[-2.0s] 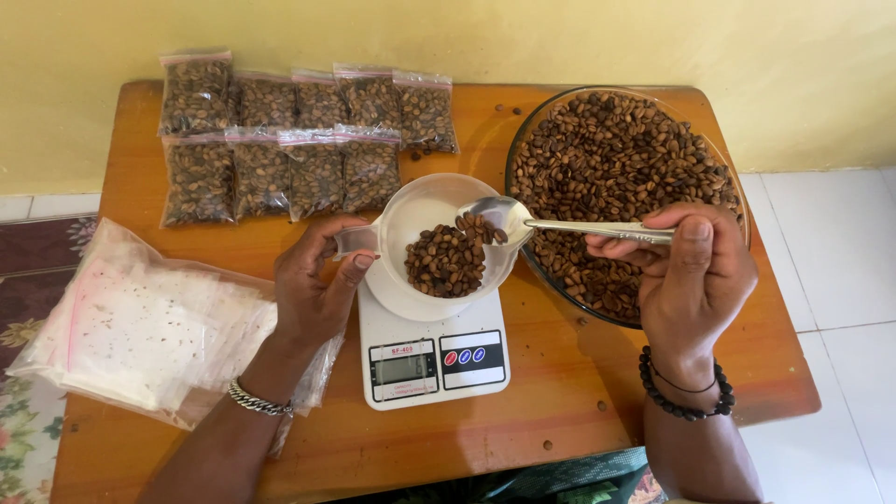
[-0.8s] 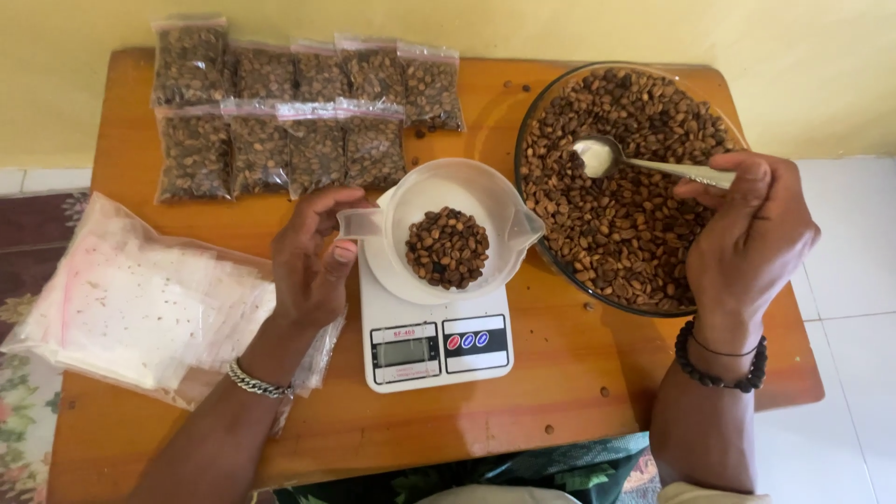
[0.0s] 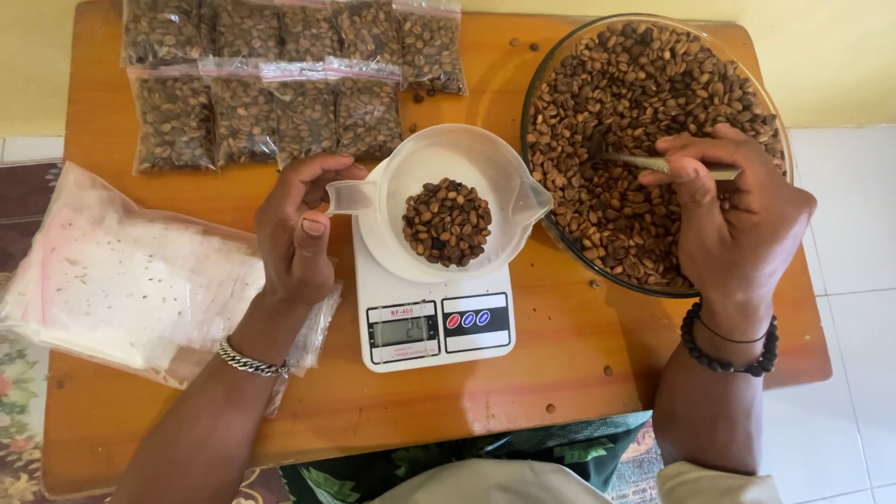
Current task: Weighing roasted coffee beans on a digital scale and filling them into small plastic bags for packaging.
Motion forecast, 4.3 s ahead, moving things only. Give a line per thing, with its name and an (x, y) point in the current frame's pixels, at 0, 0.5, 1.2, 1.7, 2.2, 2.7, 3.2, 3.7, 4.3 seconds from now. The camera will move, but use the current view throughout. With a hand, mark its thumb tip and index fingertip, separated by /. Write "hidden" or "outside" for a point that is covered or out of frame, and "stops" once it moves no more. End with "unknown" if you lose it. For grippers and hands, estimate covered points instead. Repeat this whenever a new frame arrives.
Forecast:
metal spoon: (652, 162) (638, 173) (638, 171) (654, 171) (676, 162) (667, 177) (626, 221) (612, 219) (609, 214)
left hand: (315, 222)/(343, 163) (318, 222)/(340, 165) (316, 219)/(348, 163) (323, 218)/(348, 166) (324, 217)/(351, 168) (326, 214)/(355, 169) (328, 214)/(362, 174) stops
right hand: (686, 160)/(677, 155) (652, 174)/(649, 171) (640, 172)/(641, 173) (675, 179)/(660, 202) (704, 182)/(678, 198) (708, 220)/(683, 222) (705, 283)/(677, 262) (697, 269)/(670, 254) (695, 264)/(667, 250)

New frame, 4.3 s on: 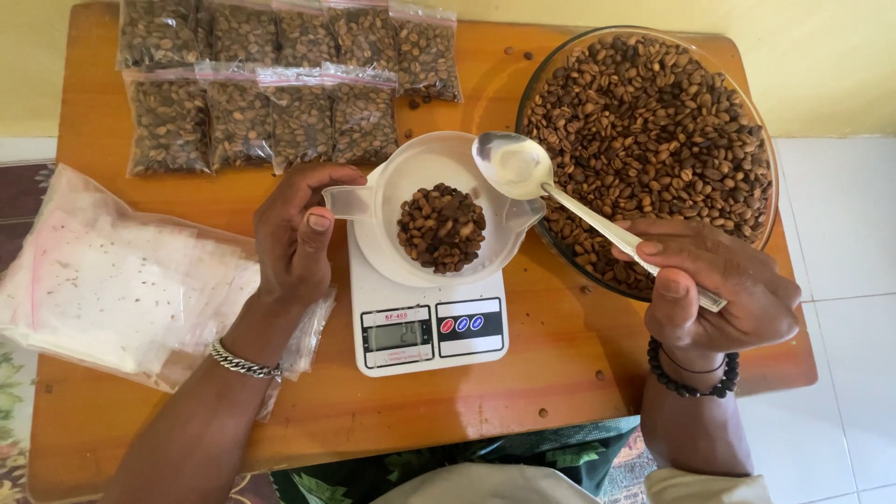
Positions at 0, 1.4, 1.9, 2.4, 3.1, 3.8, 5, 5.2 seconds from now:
metal spoon: (594, 220) (682, 172) (698, 164) (703, 167) (643, 204) (615, 199) (669, 182) (668, 200)
right hand: (675, 269)/(649, 255) (767, 146)/(722, 168) (811, 147)/(761, 163) (816, 153)/(773, 167) (780, 184)/(726, 202) (736, 190)/(688, 194) (845, 206)/(791, 201) (777, 179)/(737, 186)

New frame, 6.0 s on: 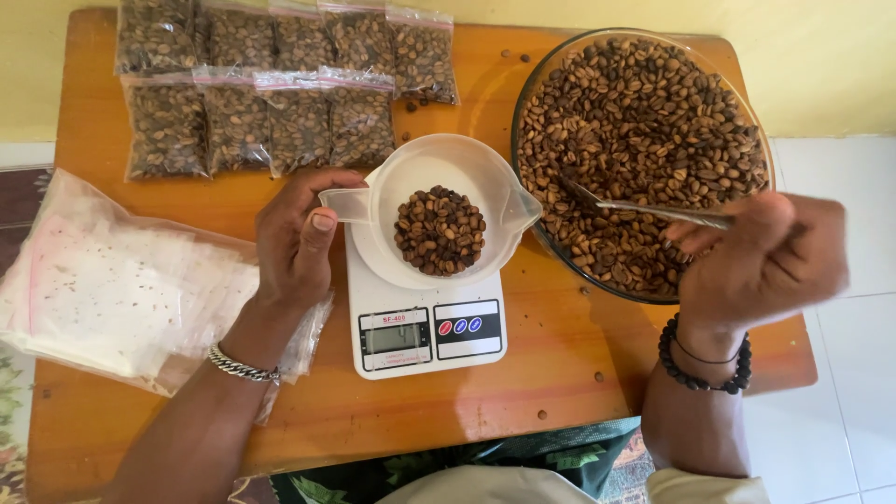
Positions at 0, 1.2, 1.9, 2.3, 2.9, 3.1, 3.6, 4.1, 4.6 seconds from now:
metal spoon: (651, 210) (614, 211) stops
right hand: (782, 210)/(738, 214) (646, 219)/(640, 215) (629, 209)/(642, 205) stops

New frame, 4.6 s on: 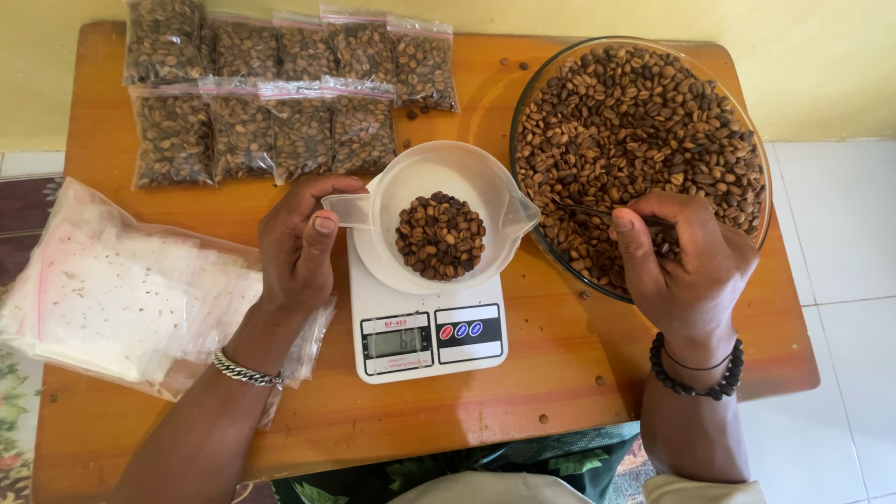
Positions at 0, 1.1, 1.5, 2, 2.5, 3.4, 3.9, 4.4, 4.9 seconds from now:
metal spoon: (606, 213) (611, 203) (661, 193) (669, 183) (687, 181) (673, 188) (620, 199) (620, 200) (631, 203)
left hand: (326, 216)/(355, 188) (321, 219)/(340, 201) (319, 221)/(339, 203) (320, 222)/(340, 202) (320, 221)/(339, 203) (321, 220)/(339, 203) (255, 204)/(266, 161) (322, 360)/(295, 340) (279, 339)/(279, 336)
right hand: (622, 213)/(637, 210) (617, 222)/(630, 207) (754, 167)/(700, 183) (812, 155)/(744, 180) (862, 167)/(782, 184) (831, 197)/(764, 207) (725, 189)/(679, 204) (729, 187)/(678, 204) (712, 187)/(673, 203)

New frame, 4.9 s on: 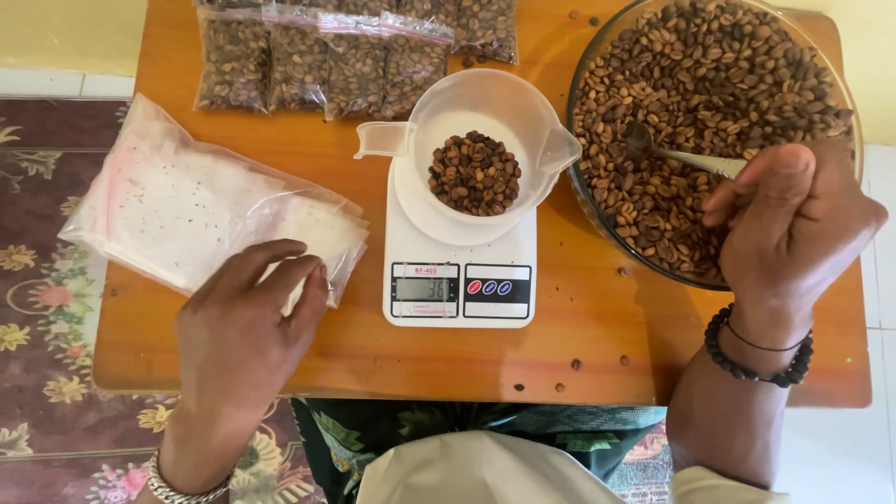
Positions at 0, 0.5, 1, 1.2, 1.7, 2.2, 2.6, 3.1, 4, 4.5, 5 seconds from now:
metal spoon: (697, 161) (712, 188) (712, 188) (712, 188) (712, 188) (712, 188) (712, 188) (712, 188) (712, 188) (712, 188) (735, 168)
small clear zip bag: (322, 255) (307, 283) (401, 301) (384, 325) (421, 388) (436, 417) (471, 403) (460, 390) (344, 331) (325, 268) (345, 226)
left hand: (312, 267)/(312, 265) (226, 297)/(248, 295) (301, 314)/(325, 311) (275, 331)/(301, 313) (413, 376)/(405, 355) (427, 368)/(439, 357) (470, 392)/(458, 375) (448, 376)/(433, 379) (327, 321)/(336, 306) (286, 246)/(318, 238) (343, 229)/(349, 222)
right hand: (794, 156)/(742, 177) (869, 180)/(829, 180) (504, 317)/(458, 256) (467, 303)/(450, 328) (427, 336)/(463, 350) (450, 378)/(454, 400) (441, 353)/(468, 385) (440, 341)/(466, 360) (540, 284)/(547, 251) (739, 192)/(797, 151) (768, 146)/(733, 165)

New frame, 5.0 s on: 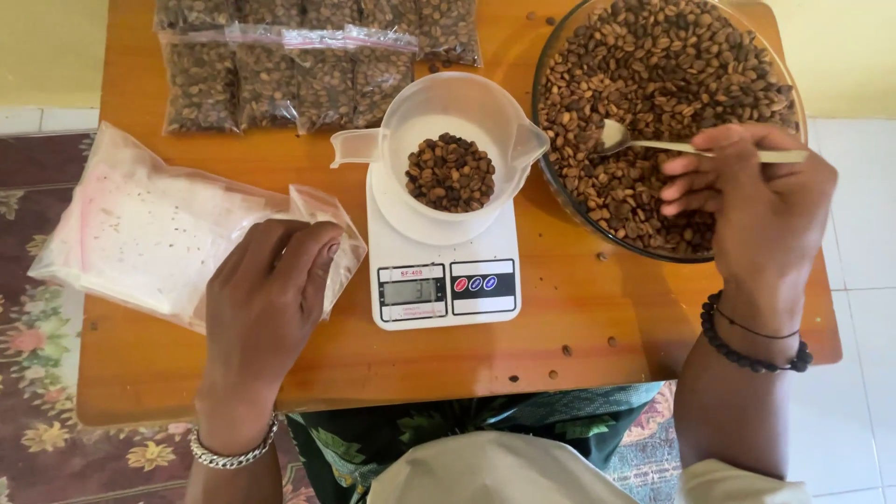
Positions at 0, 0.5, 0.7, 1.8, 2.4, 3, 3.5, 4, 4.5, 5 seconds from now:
metal spoon: (693, 148) (725, 137) (686, 132) (531, 140) (648, 89) (636, 138) (636, 138) hidden hidden hidden
clear plastic measuring cup: (454, 147) (454, 147) (454, 147) (454, 147) (454, 147) (454, 147) (461, 162) (461, 84) (557, 35) (588, 8)
small clear zip bag: (330, 235) (343, 223) (347, 222) (347, 222) (347, 220) (351, 222) (354, 226) (375, 213) (487, 170) (522, 161)
left hand: (328, 240)/(334, 232) (342, 229)/(350, 221) (350, 230)/(354, 221) (348, 235)/(352, 227) (349, 236)/(353, 227) (351, 233)/(352, 237) (351, 237)/(356, 238) (372, 227)/(377, 236) (446, 162)/(450, 197) (503, 157)/(482, 183)
right hand: (722, 127)/(693, 147) (796, 118)/(754, 135) (757, 104)/(711, 129) (609, 106)/(577, 130) (829, 128)/(767, 105) unknown

